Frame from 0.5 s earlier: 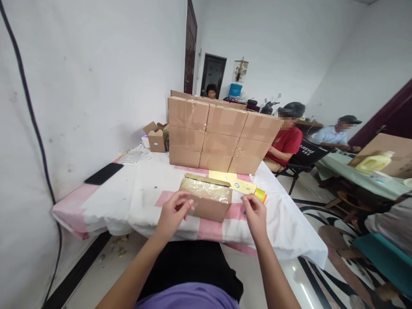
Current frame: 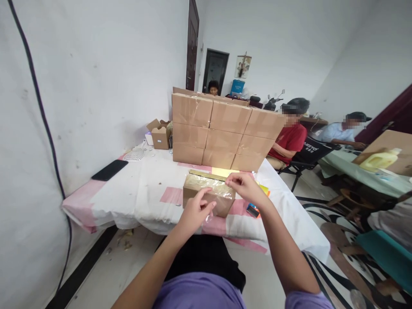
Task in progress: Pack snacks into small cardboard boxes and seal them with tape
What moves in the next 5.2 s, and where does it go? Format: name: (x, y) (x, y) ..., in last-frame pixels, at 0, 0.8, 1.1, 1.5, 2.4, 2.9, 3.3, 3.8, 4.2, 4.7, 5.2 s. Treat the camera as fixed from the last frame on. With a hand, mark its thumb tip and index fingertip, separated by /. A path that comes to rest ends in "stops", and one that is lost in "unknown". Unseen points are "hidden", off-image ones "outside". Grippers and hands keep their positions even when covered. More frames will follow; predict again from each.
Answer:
left hand: (214, 202)/(213, 192) (217, 194)/(215, 186) (213, 194)/(211, 185) (220, 195)/(216, 183) (217, 197)/(212, 185) (214, 185)/(216, 178) (212, 186)/(215, 179) (213, 187)/(215, 181) (213, 187)/(216, 178) (215, 195)/(221, 193) (215, 204)/(221, 202)
right hand: (226, 182)/(228, 188) (228, 188)/(231, 194) (232, 173)/(236, 178) (226, 175)/(230, 177) (229, 173)/(234, 178) (226, 177)/(229, 180) (229, 179)/(232, 184) (241, 169)/(240, 176) (223, 177)/(223, 180) (227, 180)/(226, 175) (223, 217)/(237, 189)

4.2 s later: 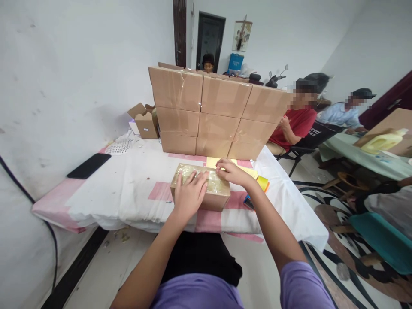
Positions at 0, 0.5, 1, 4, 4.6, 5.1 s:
small taped cardboard box: (201, 187) (201, 186) (206, 188) (274, 159) stops
small cardboard box with flaps: (146, 122) (146, 122) (146, 122) hidden (196, 181) (198, 179)
left hand: (205, 184)/(209, 173) (207, 193)/(215, 190) (208, 204)/(215, 202) unknown
right hand: (217, 172)/(217, 175) (222, 175)/(221, 168) (218, 217)/(233, 185) (221, 194)/(229, 171) (222, 185)/(221, 174) (243, 182)/(237, 169)

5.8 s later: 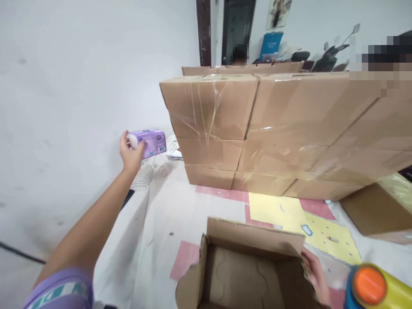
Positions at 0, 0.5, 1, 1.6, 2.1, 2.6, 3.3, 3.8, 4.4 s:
small cardboard box with flaps: (248, 273) (248, 273) (248, 273) (248, 273) (248, 273) (248, 273) (235, 292) (236, 288) (238, 284)
purple snack pack: (148, 143) outside outside outside outside (249, 307) outside outside outside
left hand: (146, 142)/(129, 134) (221, 302)/(227, 233) outside/(304, 264) (305, 308)/(276, 254) outside/(289, 305) outside/(250, 280) outside/(267, 306) outside outside
right hand: (305, 273)/(296, 252) (318, 282)/(309, 266) (327, 297)/(318, 276) (324, 297)/(320, 283) (321, 292)/(319, 282) (315, 294)/(312, 282) (310, 287)/(277, 274) unknown

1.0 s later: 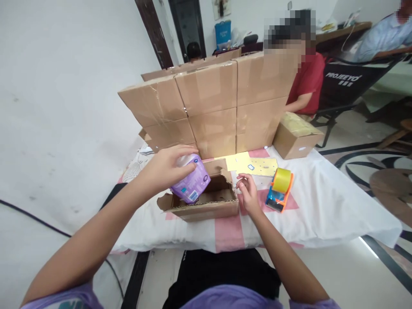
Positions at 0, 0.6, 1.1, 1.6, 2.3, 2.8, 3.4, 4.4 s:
purple snack pack: (191, 179) (205, 174) (207, 202) (206, 205) (210, 207) (213, 206) (212, 207) (205, 194)
left hand: (195, 164)/(199, 154) (209, 175)/(205, 167) (201, 213)/(217, 189) (192, 215)/(210, 197) (201, 218)/(219, 204) (207, 214)/(216, 208) (207, 223)/(214, 213) (178, 207)/(169, 194)
right hand: (240, 183)/(239, 177) (240, 184)/(239, 179) (240, 183)/(239, 180) (237, 185)/(236, 181) (238, 185)/(228, 191) unknown

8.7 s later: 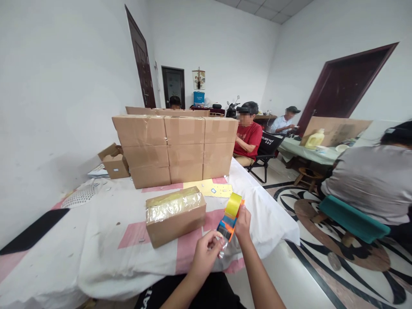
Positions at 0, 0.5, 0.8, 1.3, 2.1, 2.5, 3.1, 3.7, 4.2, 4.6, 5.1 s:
blue and orange tape dispenser with yellow roll: (230, 217) (233, 215) (229, 222) (246, 285) (235, 209) stops
blue-bordered label sticker: (213, 191) (213, 191) (213, 191) (213, 191) (213, 191) (213, 191) (213, 191) (213, 191) (213, 185) (214, 180) (207, 214)
left hand: (225, 241)/(224, 242) (225, 241)/(221, 246) (223, 246)/(221, 251) (217, 241)/(217, 245) (199, 229)/(197, 223) (200, 234)/(198, 228) (194, 216)/(190, 202) (191, 222)/(192, 214) (190, 225)/(191, 217) (190, 225)/(192, 218) (203, 214)/(203, 212)
right hand: (243, 206)/(236, 216) (246, 201)/(236, 207) (246, 205)/(236, 209) (273, 251)/(247, 281) (241, 202)/(250, 201) (202, 233)/(200, 233) (188, 190)/(191, 192) (212, 180)/(212, 180) (209, 189)/(211, 187) (213, 179)/(215, 179) (212, 214)/(214, 211)

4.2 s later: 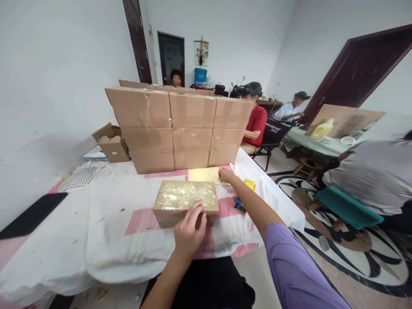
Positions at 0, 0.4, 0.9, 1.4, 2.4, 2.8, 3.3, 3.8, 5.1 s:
blue-bordered label sticker: (223, 174) (225, 168) (232, 211) (234, 221) (230, 225) (229, 225) (229, 218) (224, 173) (222, 178)
small white label sticker: hidden hidden hidden hidden hidden hidden (221, 216) (204, 208) (228, 202)
left hand: (202, 214)/(204, 207) (203, 215)/(206, 208) (225, 209)/(225, 206) (226, 222)/(230, 218) (224, 224)/(228, 229) (226, 226)/(228, 229) (214, 215)/(215, 218) (199, 205)/(200, 208) (185, 202)/(178, 191)
right hand: (216, 176)/(217, 174) (225, 167)/(226, 166) (239, 210)/(239, 206) (240, 223)/(234, 224) (231, 227)/(229, 234) (230, 229)/(227, 233) (233, 220)/(229, 225) (224, 173)/(224, 176) (229, 201)/(225, 205)

